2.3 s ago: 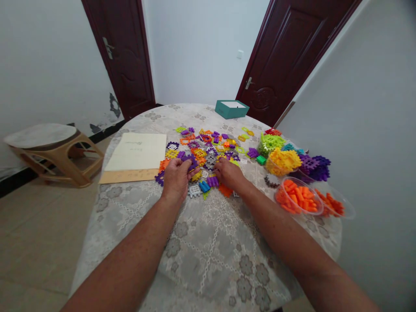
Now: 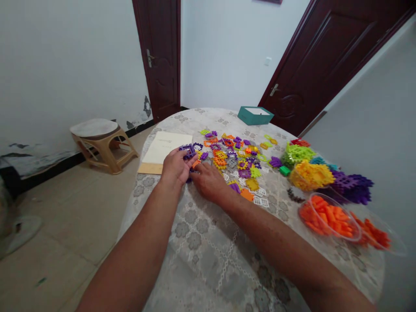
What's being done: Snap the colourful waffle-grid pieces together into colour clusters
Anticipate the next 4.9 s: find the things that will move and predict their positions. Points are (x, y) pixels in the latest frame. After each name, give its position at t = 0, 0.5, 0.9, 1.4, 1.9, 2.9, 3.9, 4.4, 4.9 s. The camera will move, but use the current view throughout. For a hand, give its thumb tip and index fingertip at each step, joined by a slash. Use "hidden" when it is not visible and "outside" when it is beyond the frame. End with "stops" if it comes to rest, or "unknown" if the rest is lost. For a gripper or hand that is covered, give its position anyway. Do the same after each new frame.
stack of dark purple waffle pieces: (188, 152) (190, 152) (188, 152) (195, 155) (192, 152) (180, 149) (227, 175) (229, 174) (232, 175)
dark purple waffle frame piece: (189, 178) (189, 179) (188, 181) (206, 158) hidden hidden hidden hidden hidden
left hand: (190, 152)/(187, 146) (187, 151)/(185, 147) (184, 149)/(185, 145) (190, 152)/(192, 148) (192, 155)/(191, 149) (182, 150)/(180, 144) (236, 181)/(232, 171) (236, 178)/(234, 167) (230, 173)/(233, 167)
right hand: (194, 179)/(191, 177) (190, 182)/(188, 179) (191, 190)/(193, 186) (210, 156)/(207, 159) (206, 147)/(203, 148) (209, 155)/(211, 153) (234, 183)/(228, 172) (236, 186)/(233, 168) (234, 186)/(235, 166)

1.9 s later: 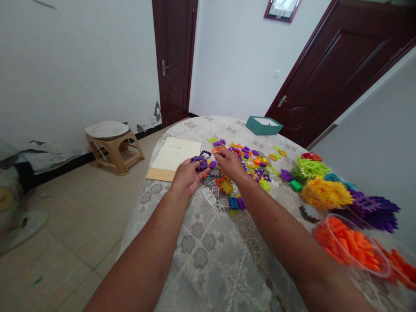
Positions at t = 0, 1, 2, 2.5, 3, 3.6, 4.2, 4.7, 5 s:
stack of dark purple waffle pieces: (202, 161) (191, 158) (238, 188) (240, 186) (242, 188) (245, 194) (243, 193) (252, 197) (275, 211)
left hand: (202, 164)/(201, 158) (192, 159)/(191, 153) (246, 195)/(242, 183) (247, 191)/(245, 179) (240, 185)/(243, 179) (248, 193)/(250, 185) (248, 196)/(248, 185) (258, 198)/(252, 185) (265, 202)/(259, 191)
right hand: (215, 156)/(212, 157) (218, 164)/(220, 162) (245, 197)/(239, 185) (246, 200)/(245, 181) (244, 200)/(246, 179) (243, 203)/(245, 183) (238, 204)/(241, 185) (249, 207)/(249, 188) (270, 221)/(271, 199)

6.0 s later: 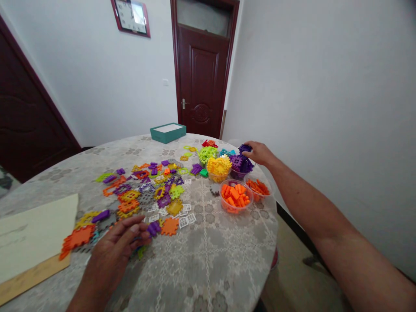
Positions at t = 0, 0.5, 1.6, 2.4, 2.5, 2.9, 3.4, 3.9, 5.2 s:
stack of dark purple waffle pieces: (245, 150) (248, 151) (244, 155) (242, 157) (242, 157) (240, 157) (241, 154) (240, 158) (178, 219)
left hand: (142, 226)/(142, 220) (144, 226)/(144, 220) (145, 226)/(146, 219) (146, 227)/(147, 221) (146, 227)/(147, 221) (147, 227)/(149, 220) (146, 227)/(148, 220) (147, 227)/(149, 220) (177, 219)/(175, 207)
right hand: (243, 153)/(243, 145) (246, 154)/(247, 146) (242, 158)/(240, 151) (242, 162)/(239, 154) (242, 162)/(238, 154) (241, 162)/(236, 155) (241, 158)/(238, 151) (240, 163)/(235, 156) (179, 229)/(170, 215)

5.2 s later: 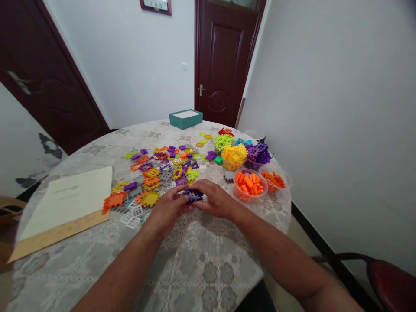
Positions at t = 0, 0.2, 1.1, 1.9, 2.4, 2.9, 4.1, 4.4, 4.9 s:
stack of dark purple waffle pieces: (193, 196) (197, 195) (194, 189) (199, 190) (201, 189) (204, 183) (219, 168) stops
left hand: (193, 195)/(191, 186) (195, 195)/(192, 185) (197, 191)/(194, 179) (202, 199)/(199, 183) (203, 196)/(202, 186) (207, 191)/(204, 186) (219, 174)/(216, 165) stops
right hand: (194, 205)/(187, 191) (198, 204)/(192, 189) (198, 190)/(199, 194) (202, 188)/(204, 194) (205, 186)/(205, 192) (210, 180)/(206, 193) (205, 249)/(211, 251) (204, 250)/(208, 253) (203, 249)/(206, 252)

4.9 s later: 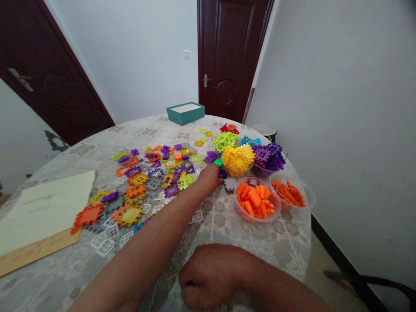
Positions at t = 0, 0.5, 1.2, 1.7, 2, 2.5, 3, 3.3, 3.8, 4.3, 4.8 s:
blue ridged piece: (139, 236) (139, 236) (139, 236) (139, 236) (136, 234) hidden hidden hidden hidden (121, 278) (121, 278)
purple ridged piece: hidden hidden (155, 225) (155, 225) (155, 225) (157, 226) (161, 224) (158, 226) (162, 232) stops
orange square waffle piece: hidden (175, 226) (175, 226) (175, 226) (175, 226) (175, 226) (175, 226) (175, 226) (173, 237) (167, 246) (167, 246)
left hand: (221, 180)/(219, 171) (207, 181)/(207, 166) (131, 224)/(138, 216) (135, 228)/(139, 216) (145, 229)/(148, 216) (150, 236)/(155, 220) (154, 236)/(155, 224) (154, 236)/(153, 224) (156, 244)/(158, 232) (97, 238)/(102, 217) (136, 243)/(133, 217)
right hand: (187, 302)/(192, 302) (194, 304)/(196, 305) (202, 214)/(197, 199) (183, 214)/(182, 199) (180, 208)/(183, 202) (174, 221)/(177, 212) (184, 200)/(180, 201) (189, 198)/(185, 195) (177, 218)/(173, 213) (155, 216)/(152, 203) (152, 240)/(154, 237)

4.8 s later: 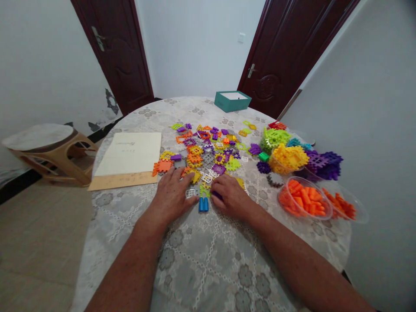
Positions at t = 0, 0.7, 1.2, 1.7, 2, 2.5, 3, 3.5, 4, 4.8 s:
teal waffle frame piece: hidden hidden hidden (177, 173) (177, 173) (177, 173) (181, 171) (186, 169) (171, 159) (155, 169)
purple ridged piece: (217, 197) hidden hidden hidden hidden (229, 196) stops
left hand: (195, 196)/(193, 176) (195, 195)/(196, 181) (195, 196)/(198, 180) (199, 202)/(205, 187) (197, 202)/(206, 188) (171, 179)/(174, 169) (176, 177)/(176, 176) (184, 179)/(185, 177) (173, 169)/(166, 162) (158, 168)/(155, 163)
right hand: (210, 198)/(210, 196) (205, 200)/(205, 198) (212, 204)/(210, 202) (220, 198)/(215, 198) (221, 179)/(215, 174) (214, 166)/(213, 159) (217, 174)/(215, 169) (215, 178)/(213, 170) (211, 182)/(208, 174) (213, 162)/(211, 154)

